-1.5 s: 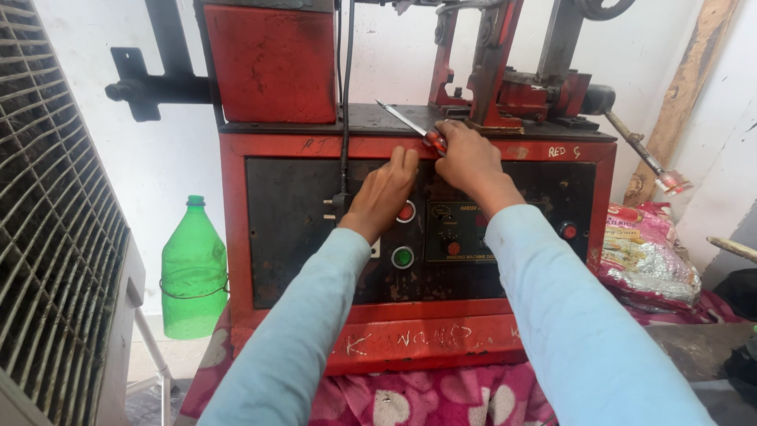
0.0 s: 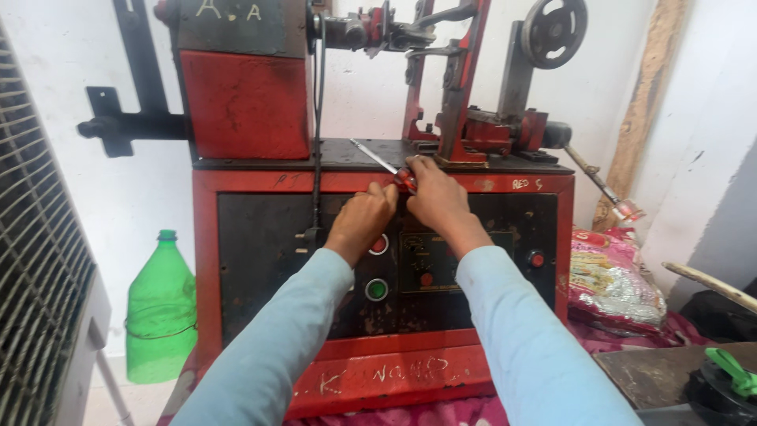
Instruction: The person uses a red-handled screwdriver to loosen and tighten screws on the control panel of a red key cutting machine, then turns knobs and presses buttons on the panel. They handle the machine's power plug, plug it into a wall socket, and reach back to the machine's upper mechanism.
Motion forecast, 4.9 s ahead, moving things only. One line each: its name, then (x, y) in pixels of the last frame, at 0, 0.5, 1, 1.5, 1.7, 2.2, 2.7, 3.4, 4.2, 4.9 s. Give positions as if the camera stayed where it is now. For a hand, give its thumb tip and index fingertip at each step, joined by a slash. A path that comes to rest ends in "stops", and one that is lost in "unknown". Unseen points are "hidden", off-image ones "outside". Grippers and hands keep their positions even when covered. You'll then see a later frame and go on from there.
red-handled screwdriver: (395, 172) (398, 171) (400, 172) (399, 172) (398, 171) (397, 170) (416, 163) (453, 210) (603, 168) (630, 160)
small metal screw: hidden hidden hidden hidden hidden hidden hidden (406, 206) (522, 129) (569, 194)
left hand: (379, 196)/(379, 195) (370, 212)/(386, 184) (378, 210)/(394, 190) (398, 204)/(383, 196) (392, 207)/(390, 199) (392, 197)/(374, 201) (380, 192)/(374, 195) (373, 193)/(379, 202) (377, 192)/(373, 206) (507, 195)/(488, 186)
right hand: (417, 198)/(410, 158) (422, 198)/(413, 159) (425, 198)/(416, 159) (422, 199)/(416, 159) (424, 198)/(416, 159) (421, 199)/(415, 158) (411, 199)/(414, 155) (415, 213)/(418, 210) (529, 151)/(531, 144) (587, 200)/(600, 199)

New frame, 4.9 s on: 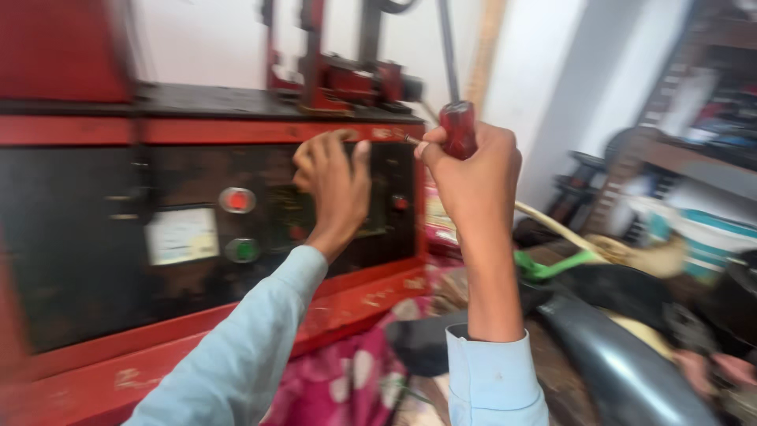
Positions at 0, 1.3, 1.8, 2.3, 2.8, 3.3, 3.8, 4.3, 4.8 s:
red-handled screwdriver: (455, 106) (663, 300) (638, 308) hidden hidden hidden hidden hidden hidden
black power plug with cord: (142, 201) (142, 201) (142, 201) (142, 201) (169, 207) (192, 212) outside outside outside
left hand: (367, 145)/(350, 138) (645, 332)/(630, 325) (608, 277)/(605, 259) (332, 158)/(337, 141) (165, 125)/(171, 117) (198, 116)/(169, 113) (206, 191)/(188, 186) outside (169, 7)/(160, 16)
right hand: (427, 144)/(436, 143) (669, 354)/(683, 348) (641, 342)/(664, 329) (477, 205)/(502, 166) (157, 176)/(175, 139) (194, 231)/(200, 185) outside outside outside

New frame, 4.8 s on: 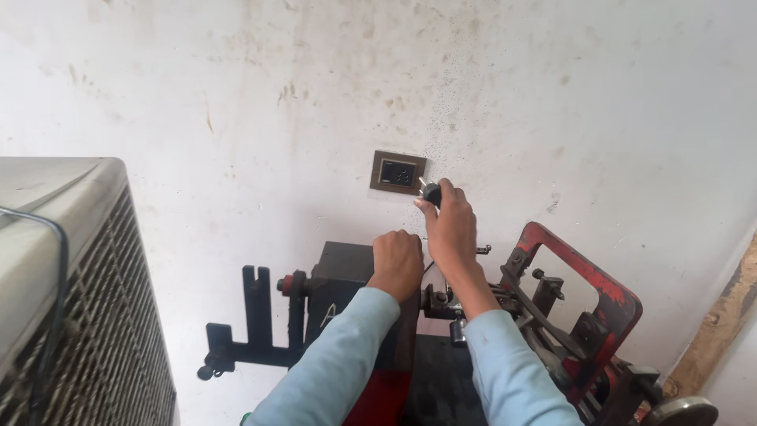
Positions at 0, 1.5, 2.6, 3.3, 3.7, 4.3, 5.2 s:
black power plug with cord: (432, 193) (407, 181) (403, 181) (404, 176) (404, 176) hidden hidden
left hand: (420, 253)/(411, 256) (402, 209)/(398, 192) (415, 217)/(390, 193) (428, 222)/(433, 224) (434, 332)/(434, 311) outside outside
right hand: (415, 199)/(439, 182) (395, 182)/(415, 185) (384, 188)/(414, 181) (422, 201)/(467, 184) (401, 347)/(414, 317) outside outside

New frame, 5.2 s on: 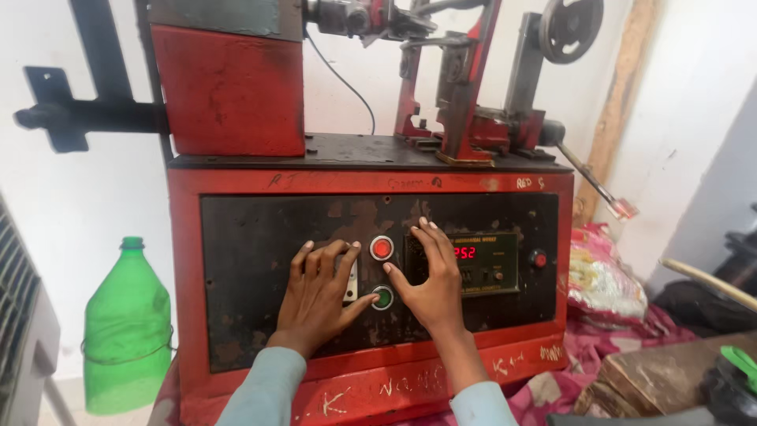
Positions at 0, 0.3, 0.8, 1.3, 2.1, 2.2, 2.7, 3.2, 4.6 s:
left hand: (379, 298)/(357, 243) (373, 297)/(351, 250) (390, 299)/(366, 249) (380, 295)/(365, 247) (389, 308)/(363, 246) (388, 306)/(363, 246) (383, 287)/(363, 247) (380, 273)/(369, 244) (355, 233)/(325, 178)
right hand: (394, 263)/(422, 225) (387, 304)/(412, 229) (394, 295)/(419, 229) (392, 296)/(416, 232) (389, 297)/(421, 232) (392, 296)/(423, 231) (390, 304)/(425, 230) (397, 248)/(423, 233) (372, 236)/(394, 200)

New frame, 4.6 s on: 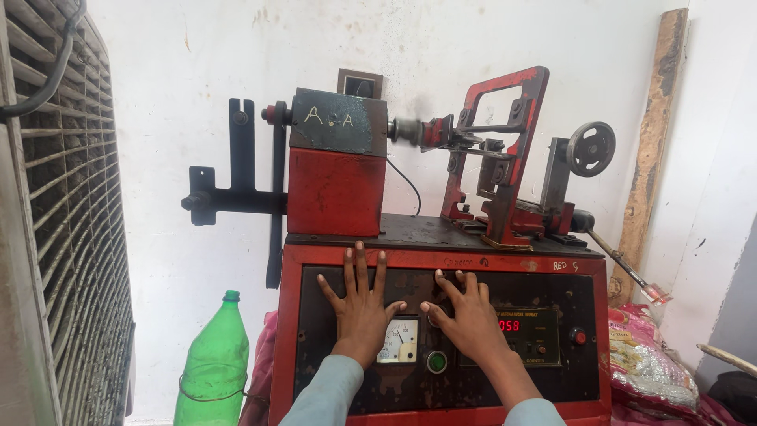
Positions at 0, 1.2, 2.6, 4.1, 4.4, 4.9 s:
left hand: (406, 302)/(381, 252) (402, 297)/(380, 251) (401, 298)/(387, 257) (359, 260)/(356, 233) (362, 256)/(355, 233) (357, 268)/(353, 226)
right hand: (421, 306)/(440, 274) (426, 303)/(439, 275) (421, 311)/(437, 274) (371, 290)/(373, 236) (371, 290)/(373, 238) (361, 298)/(370, 237)

